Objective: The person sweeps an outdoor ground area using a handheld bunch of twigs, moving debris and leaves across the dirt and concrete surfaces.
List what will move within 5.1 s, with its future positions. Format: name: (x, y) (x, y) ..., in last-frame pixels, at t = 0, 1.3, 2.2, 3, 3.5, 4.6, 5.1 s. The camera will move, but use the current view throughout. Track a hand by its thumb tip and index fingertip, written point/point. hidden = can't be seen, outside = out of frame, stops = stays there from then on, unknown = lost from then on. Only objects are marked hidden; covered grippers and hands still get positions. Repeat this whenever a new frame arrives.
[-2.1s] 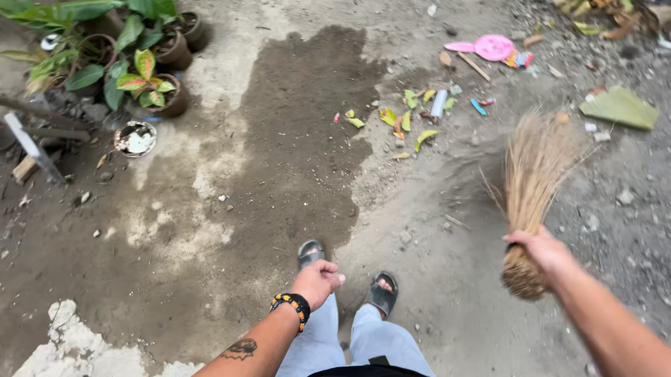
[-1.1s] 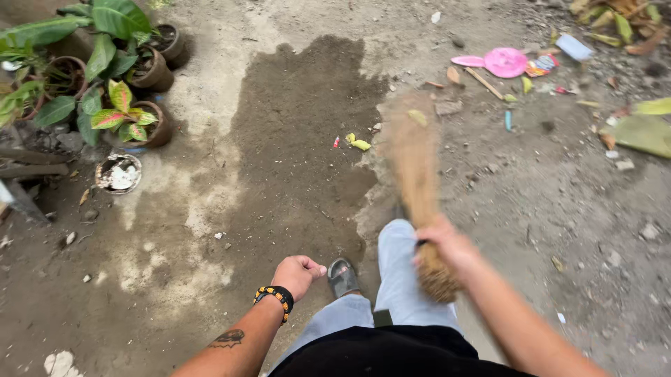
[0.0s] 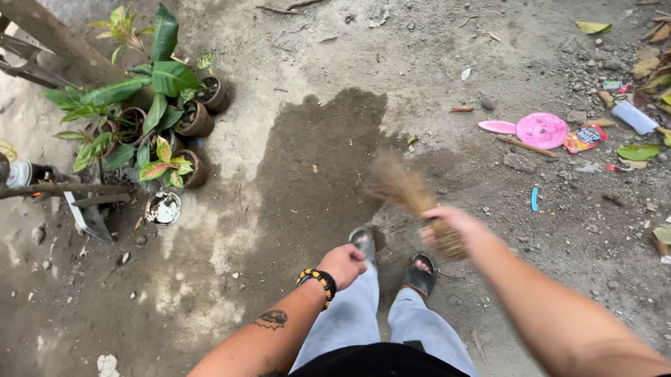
twig hand broom: (417, 201) (382, 126) (500, 22) (669, 14) (627, 69) outside outside
red snack wrapper: (585, 137) (585, 137) (585, 137) (585, 137) outside outside outside
green banana leaf piece: (664, 236) (664, 236) (664, 236) (664, 236) outside outside outside
left hand: (364, 268)/(359, 262) (330, 168)/(329, 171) (402, 87)/(402, 90) outside (546, 10)/(546, 18) (630, 37)/(626, 44) outside
right hand: (424, 213)/(424, 224) (380, 137)/(380, 140) (493, 36)/(493, 41) outside (588, 65)/(569, 97) outside outside

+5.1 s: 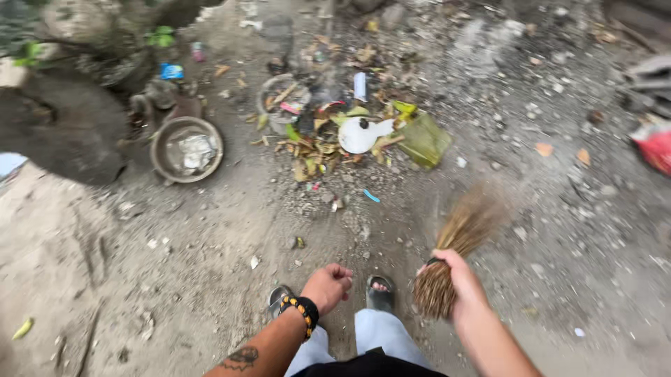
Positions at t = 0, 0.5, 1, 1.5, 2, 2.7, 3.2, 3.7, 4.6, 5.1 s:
twig hand broom: (453, 246) (455, 272) (366, 247) (321, 305) outside outside hidden hidden hidden hidden
left hand: (348, 282)/(349, 280) (347, 316)/(347, 313) (312, 362)/(312, 355) outside outside outside unknown
right hand: (435, 247)/(425, 263) (449, 288)/(446, 300) (370, 250)/(369, 266) (306, 341)/(314, 344) outside unknown

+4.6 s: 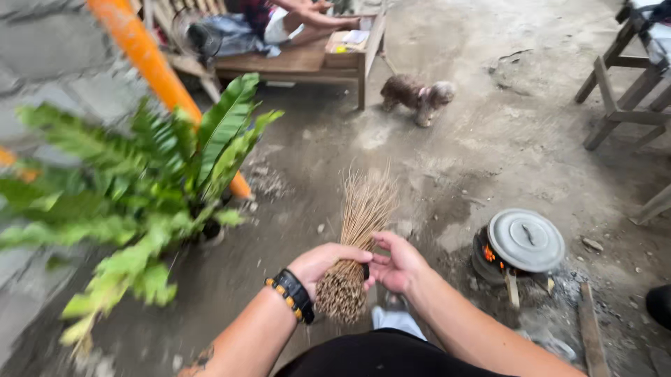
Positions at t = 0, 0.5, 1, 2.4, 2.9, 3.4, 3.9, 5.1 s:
twig hand broom: (354, 243) (400, 114) (457, 73) outside outside outside outside outside
left hand: (366, 260)/(371, 271) (404, 118)/(404, 126) (466, 65)/(465, 76) outside outside outside outside outside
right hand: (376, 236)/(373, 242) (410, 132)/(403, 137) (464, 75)/(451, 82) outside outside outside outside outside

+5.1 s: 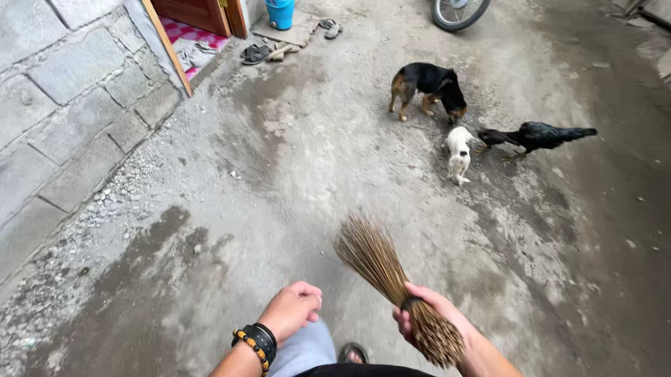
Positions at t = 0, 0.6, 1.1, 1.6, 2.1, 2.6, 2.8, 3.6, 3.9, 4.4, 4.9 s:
twig hand broom: (396, 288) (401, 82) (389, 13) outside outside outside outside outside outside outside outside
left hand: (314, 299)/(318, 297) (338, 82)/(339, 87) (376, 3)/(373, 9) outside outside outside outside outside outside outside outside
right hand: (408, 284)/(398, 296) (404, 82)/(399, 96) (399, 14)/(397, 21) outside outside outside outside outside outside outside outside

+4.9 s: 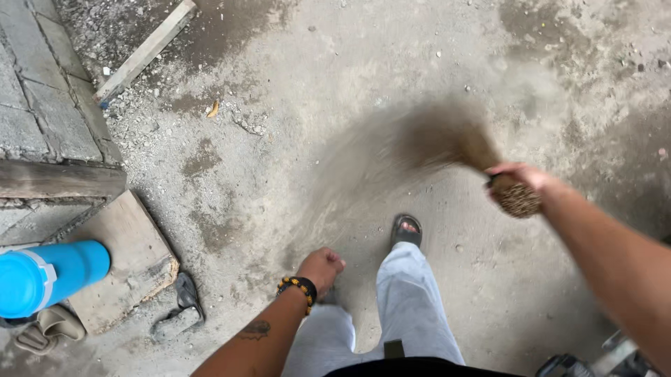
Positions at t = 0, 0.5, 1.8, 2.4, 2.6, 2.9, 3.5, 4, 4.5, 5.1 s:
twig hand broom: (477, 157) (314, 225) outside outside outside outside outside outside outside outside
left hand: (342, 264)/(335, 266) (305, 238)/(294, 233) (210, 170)/(215, 174) (217, 48)/(220, 54) outside/(239, 6) outside outside outside outside outside
right hand: (480, 177)/(477, 187) (331, 225)/(331, 233) (253, 16)/(261, 27) outside outside outside outside outside outside outside

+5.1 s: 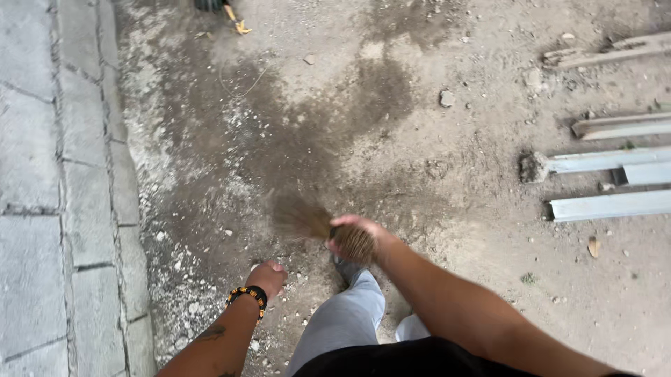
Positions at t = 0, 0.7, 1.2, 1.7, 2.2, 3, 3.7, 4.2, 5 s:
twig hand broom: (323, 227) (527, 308) outside outside outside outside outside outside outside
left hand: (286, 273)/(283, 274) (402, 248)/(400, 244) (567, 306)/(562, 296) (670, 298)/(658, 283) outside outside outside outside outside
right hand: (341, 223)/(339, 236) (539, 332)/(526, 326) outside outside outside outside outside outside outside

